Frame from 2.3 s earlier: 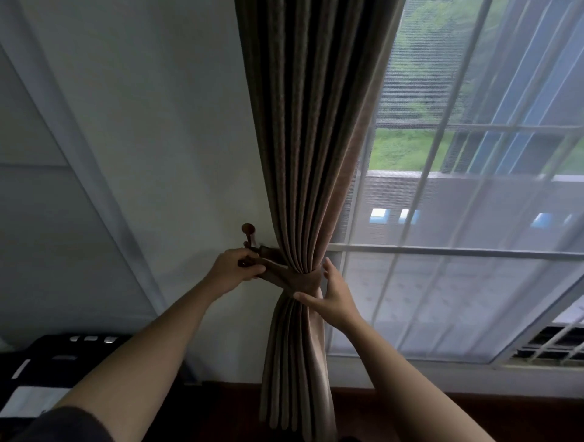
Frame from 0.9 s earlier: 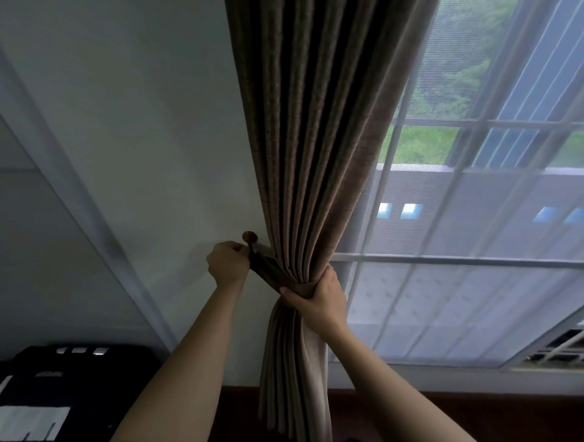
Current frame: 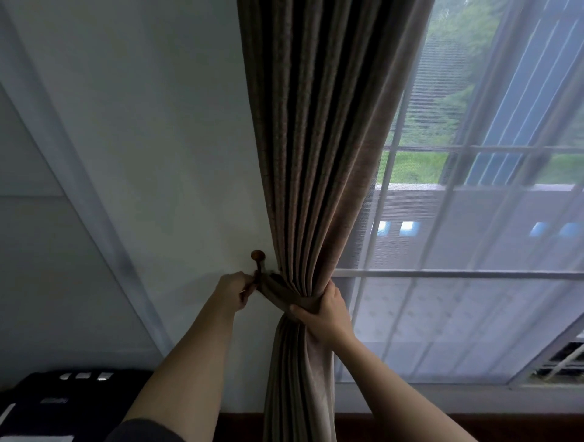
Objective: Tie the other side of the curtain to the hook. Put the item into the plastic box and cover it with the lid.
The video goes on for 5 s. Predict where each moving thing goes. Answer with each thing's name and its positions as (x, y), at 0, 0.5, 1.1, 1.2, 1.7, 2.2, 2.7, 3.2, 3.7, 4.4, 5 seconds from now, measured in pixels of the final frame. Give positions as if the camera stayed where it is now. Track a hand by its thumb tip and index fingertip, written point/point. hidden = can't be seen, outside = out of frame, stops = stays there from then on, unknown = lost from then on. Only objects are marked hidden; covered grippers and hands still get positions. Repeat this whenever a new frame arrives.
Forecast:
brown pleated curtain: (310, 210) (317, 214) (305, 218) (305, 218) (291, 242) (299, 253) (294, 332) (295, 325) outside stops
left hand: (253, 277)/(251, 283) (256, 286)/(258, 279) (259, 286)/(250, 280) (266, 294)/(266, 279) (273, 352)/(285, 334) (273, 369)/(278, 348) (264, 381)/(263, 382) (259, 374)/(259, 376) outside outside outside
right hand: (291, 307)/(318, 276) (294, 311)/(321, 282) (330, 332)/(328, 296) (332, 332)/(331, 294) (309, 334)/(300, 304) (326, 380)/(316, 330) (292, 389)/(284, 359) (311, 375)/(316, 383) outside/(333, 413) outside outside

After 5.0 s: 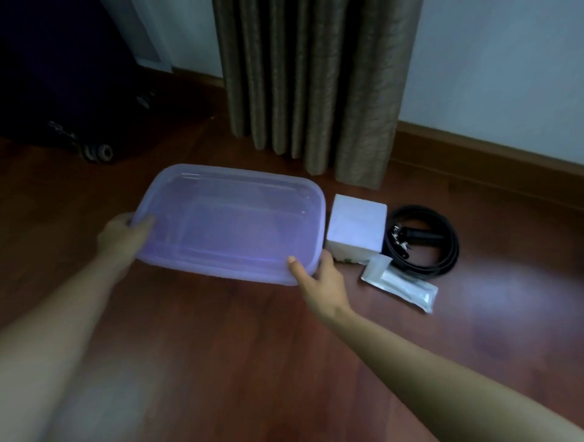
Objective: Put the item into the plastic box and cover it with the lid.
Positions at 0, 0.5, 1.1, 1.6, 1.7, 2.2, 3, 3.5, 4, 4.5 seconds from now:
purple plastic box: (230, 228) (369, 345) (425, 375) (419, 372) (420, 373) (419, 375) (418, 373) (418, 373) (414, 370) (413, 370)
purple plastic lid: (230, 222) (370, 335) (425, 366) (416, 362) (417, 362) (415, 362) outside (578, 376) (583, 378) (583, 378)
small white carton: (356, 228) (356, 228) (356, 228) (356, 228) (356, 228) (356, 228) (356, 228) (356, 228) (357, 224) (332, 227)
left hand: (153, 215)/(146, 215) (282, 337)/(269, 299) (350, 308)/(331, 273) (361, 291)/(341, 283) (360, 291)/(339, 284) (352, 284)/(339, 280) (389, 310)/(402, 280) (398, 289)/(387, 260) (384, 255)/(348, 223) (346, 233)/(316, 213)
right hand: (289, 263)/(306, 252) (453, 417)/(467, 410) (519, 426)/(530, 409) (524, 386)/(522, 372) (523, 385)/(521, 372) (533, 386)/(533, 363) outside outside (521, 408)/(534, 358) (522, 409)/(533, 360)

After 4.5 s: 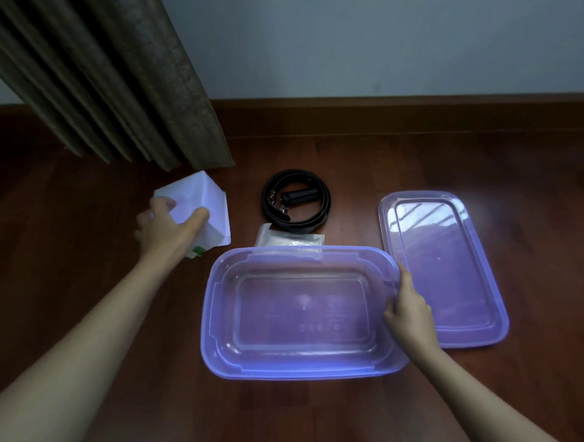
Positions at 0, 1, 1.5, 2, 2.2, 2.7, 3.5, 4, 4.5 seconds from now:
small white carton: (194, 212) (285, 286) (276, 289) (267, 289) stops
coiled black strap: (296, 201) (296, 201) (296, 201) (296, 201) (298, 200) (297, 191) (347, 309) stops
small black cylinder: (299, 196) (299, 196) (299, 196) (299, 196) (299, 196) (299, 196) (299, 196) (314, 197) (306, 199)
left hand: (205, 213)/(176, 204) (275, 284)/(256, 259) (303, 330)/(308, 280) (304, 264)/(303, 235) (267, 216)/(284, 194) (288, 216)/(289, 201) (309, 310)/(317, 311) (314, 200)/(324, 188) (311, 199)/(302, 195)
right hand: (399, 307)/(398, 264) (397, 303)/(399, 265) (398, 303)/(399, 265) (398, 303)/(400, 263) (399, 303)/(399, 262) (395, 298)/(397, 261) (394, 278)/(396, 256) (380, 295)/(394, 258) (380, 295)/(395, 259)

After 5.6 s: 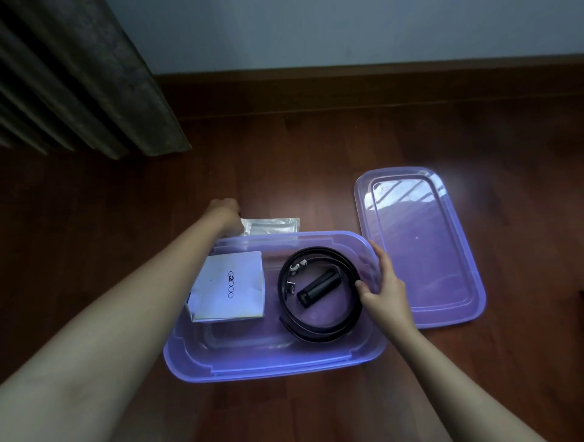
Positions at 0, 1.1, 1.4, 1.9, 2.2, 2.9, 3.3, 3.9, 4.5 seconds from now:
purple plastic lid: (419, 243) (419, 243) (419, 243) (419, 243) (417, 242) (435, 212) (290, 240) (278, 294) (277, 295)
silver foil packet: (266, 229) (323, 262) (319, 263) (316, 265) stops
left hand: (237, 226)/(234, 211) (295, 268)/(298, 282) (291, 274)/(286, 265) (267, 315)/(248, 261) (270, 319)/(250, 259) (270, 267)/(266, 235) (166, 174)/(190, 177) (188, 269)/(177, 246) (175, 246)/(186, 255)
right hand: (360, 284)/(367, 243) (347, 287)/(346, 251) (339, 294)/(333, 267) (358, 268)/(357, 249) (451, 296)/(458, 335) (460, 267)/(468, 268) (396, 255)/(390, 232) (365, 287)/(376, 268) (359, 247)/(361, 251)

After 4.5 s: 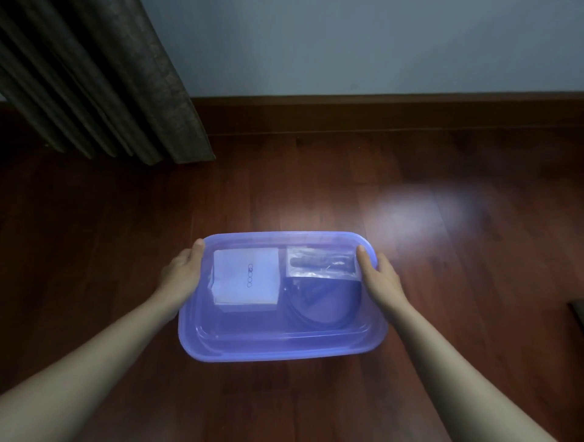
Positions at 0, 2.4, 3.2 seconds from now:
purple plastic box: (283, 299) outside outside
purple plastic lid: (283, 293) outside outside
left hand: (197, 239)/(204, 251) outside outside
right hand: (359, 248)/(361, 254) (29, 176)/(73, 186) (37, 155)/(82, 169)

